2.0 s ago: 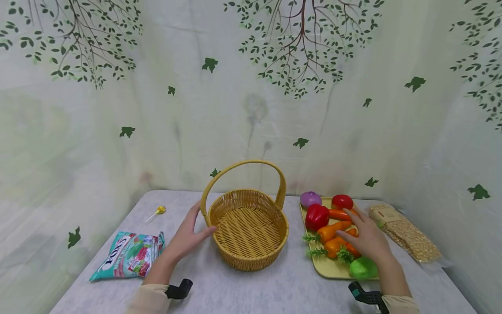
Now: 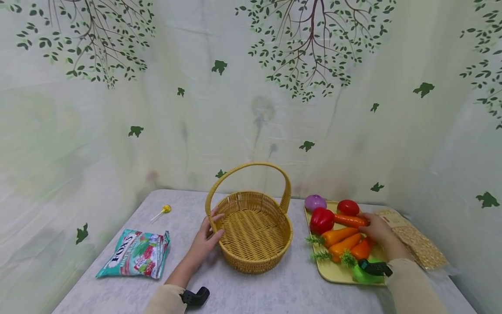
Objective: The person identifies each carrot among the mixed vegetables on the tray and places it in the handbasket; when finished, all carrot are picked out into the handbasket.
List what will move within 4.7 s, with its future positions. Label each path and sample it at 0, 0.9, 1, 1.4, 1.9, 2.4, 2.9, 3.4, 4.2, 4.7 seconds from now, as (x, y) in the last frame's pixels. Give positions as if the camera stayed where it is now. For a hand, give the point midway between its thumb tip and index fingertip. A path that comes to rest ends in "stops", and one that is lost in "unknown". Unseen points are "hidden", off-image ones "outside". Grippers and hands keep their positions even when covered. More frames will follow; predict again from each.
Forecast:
dark orange carrot: (351, 221) (353, 211) (353, 210) (343, 210) (310, 215) (276, 219) (255, 219) (248, 221) (237, 240) (230, 240)
right hand: (352, 221) (356, 211) (355, 211) (347, 210) (316, 214) (281, 218) (257, 217) (248, 220) (232, 244) (224, 245)

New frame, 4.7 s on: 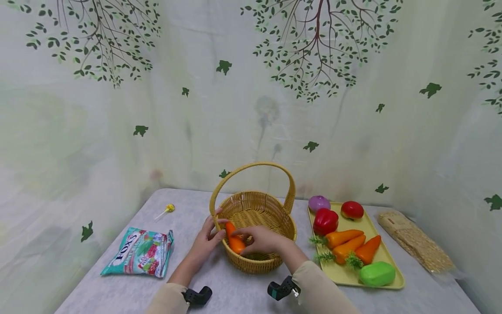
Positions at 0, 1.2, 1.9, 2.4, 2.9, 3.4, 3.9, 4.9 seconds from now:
right hand: (227, 245) (238, 230) (285, 217) (323, 213) (346, 229) (355, 243) (354, 248) (356, 244)

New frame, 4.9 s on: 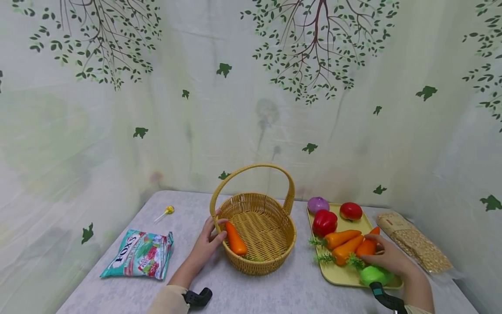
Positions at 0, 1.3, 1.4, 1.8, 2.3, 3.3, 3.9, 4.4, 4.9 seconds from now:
dark orange carrot: (369, 244) (355, 217) (351, 214) (332, 213) (317, 222) (269, 224) (254, 227) (249, 234) (247, 234)
right hand: (354, 244) (346, 217) (341, 217) (326, 219) (312, 227) (263, 229) (249, 230) (244, 237) (243, 239)

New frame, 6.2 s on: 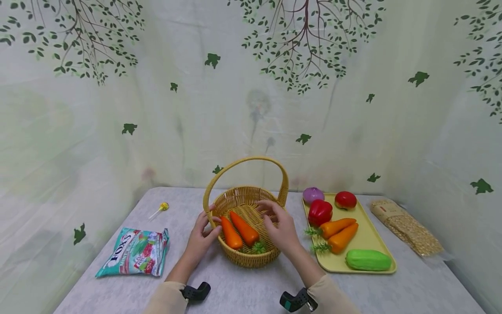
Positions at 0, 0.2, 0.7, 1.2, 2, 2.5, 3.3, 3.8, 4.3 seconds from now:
light orange carrot: (343, 238) (343, 238) (343, 238) (343, 238) (343, 238) (338, 242) (340, 242) (347, 233) (350, 226)
right hand: (254, 208) (263, 208) (289, 205) (311, 210) (331, 228) (333, 235) (330, 240) (334, 236) (336, 228)

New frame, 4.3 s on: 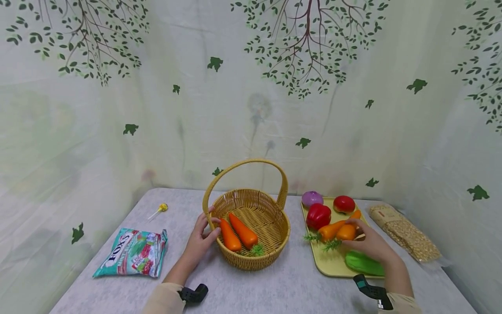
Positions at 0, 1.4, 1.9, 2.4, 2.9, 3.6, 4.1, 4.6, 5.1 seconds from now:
light orange carrot: (349, 229) (318, 222) (307, 223) (291, 225) (280, 225) (262, 225) (252, 226) stops
right hand: (335, 232) (317, 226) (307, 227) (291, 228) (279, 228) (259, 226) (249, 226) stops

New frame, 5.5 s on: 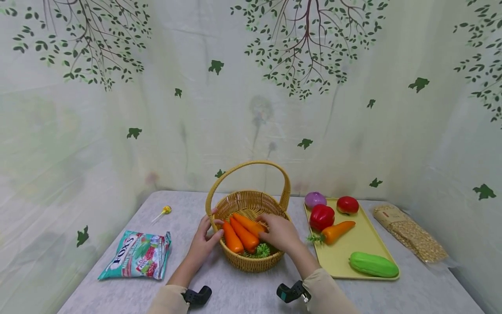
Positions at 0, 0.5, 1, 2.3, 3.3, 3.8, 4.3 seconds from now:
right hand: (250, 226) (253, 222) (257, 227) (318, 221) (320, 232) (319, 236) (320, 238)

